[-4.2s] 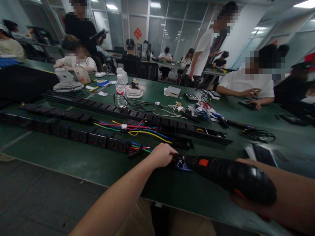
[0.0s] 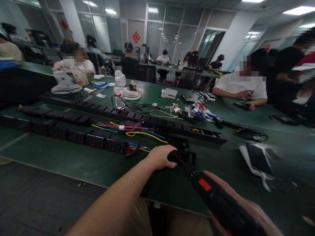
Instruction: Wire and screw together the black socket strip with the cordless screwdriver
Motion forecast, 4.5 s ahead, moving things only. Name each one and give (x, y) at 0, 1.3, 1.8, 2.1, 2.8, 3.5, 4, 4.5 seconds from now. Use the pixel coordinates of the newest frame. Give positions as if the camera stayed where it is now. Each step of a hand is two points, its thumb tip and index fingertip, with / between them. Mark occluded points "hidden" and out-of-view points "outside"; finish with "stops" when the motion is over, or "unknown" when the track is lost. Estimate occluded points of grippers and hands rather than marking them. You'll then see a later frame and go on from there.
black and orange cordless screwdriver: (219, 200) (207, 203) (206, 204) (205, 204) (203, 204) (204, 204) stops
right hand: (216, 211)/(205, 175) (214, 220)/(195, 172) (213, 218)/(194, 173) (216, 220)/(194, 175) (216, 222)/(193, 176) (216, 221)/(193, 177) (215, 219)/(193, 176) (218, 222)/(193, 177)

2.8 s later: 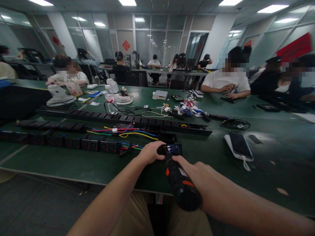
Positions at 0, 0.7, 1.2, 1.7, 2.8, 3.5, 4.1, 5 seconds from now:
right hand: (190, 193)/(173, 161) (190, 192)/(173, 162) (189, 191)/(173, 162) (191, 192)/(174, 162) (192, 195)/(174, 161) (192, 196)/(174, 163) (191, 196)/(174, 168) (193, 198)/(174, 167)

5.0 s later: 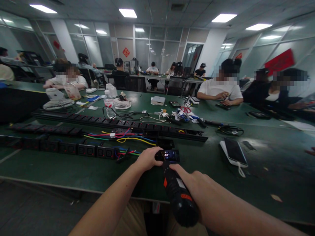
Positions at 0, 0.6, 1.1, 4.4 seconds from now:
left hand: (163, 163)/(164, 152) (164, 163)/(164, 153) (164, 163)/(164, 152) (163, 154)/(163, 155)

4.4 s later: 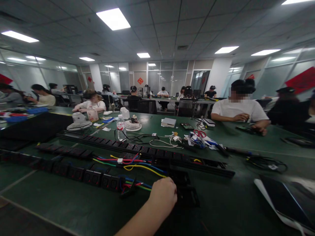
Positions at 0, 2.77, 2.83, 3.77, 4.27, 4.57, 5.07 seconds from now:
black and orange cordless screwdriver: hidden outside outside outside (231, 233) outside outside
left hand: (175, 193)/(176, 194) (150, 193)/(154, 194) (153, 188)/(157, 189) (163, 179)/(164, 183) (161, 177)/(163, 183) (161, 178)/(164, 182) (162, 179)/(164, 180)

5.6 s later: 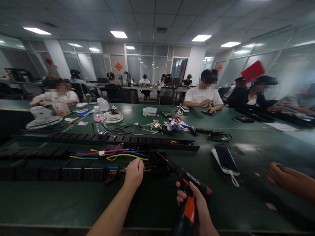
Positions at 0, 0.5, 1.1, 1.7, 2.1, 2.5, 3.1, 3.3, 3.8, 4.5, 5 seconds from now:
left hand: (141, 160)/(143, 168) (144, 161)/(147, 162) (146, 162)/(146, 164) (158, 173)/(150, 162) (157, 174)/(151, 163) (147, 161)/(146, 163) (141, 158)/(142, 164) stops
right hand: (189, 181)/(179, 183) (188, 181)/(180, 183) (186, 182)/(180, 181) (186, 183)/(181, 178) (186, 183)/(181, 178) (185, 183)/(180, 177) (185, 183)/(180, 177) (185, 182)/(180, 177) (186, 182)/(179, 179) stops

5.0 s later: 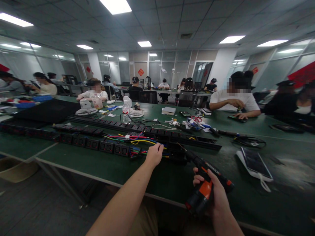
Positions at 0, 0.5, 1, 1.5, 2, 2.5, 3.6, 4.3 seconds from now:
left hand: (162, 145)/(161, 151) (162, 146)/(161, 152) (160, 142)/(158, 153) (159, 142)/(158, 154) (159, 142)/(164, 149) (159, 142)/(164, 148) (159, 142)/(164, 149) (157, 141)/(164, 144)

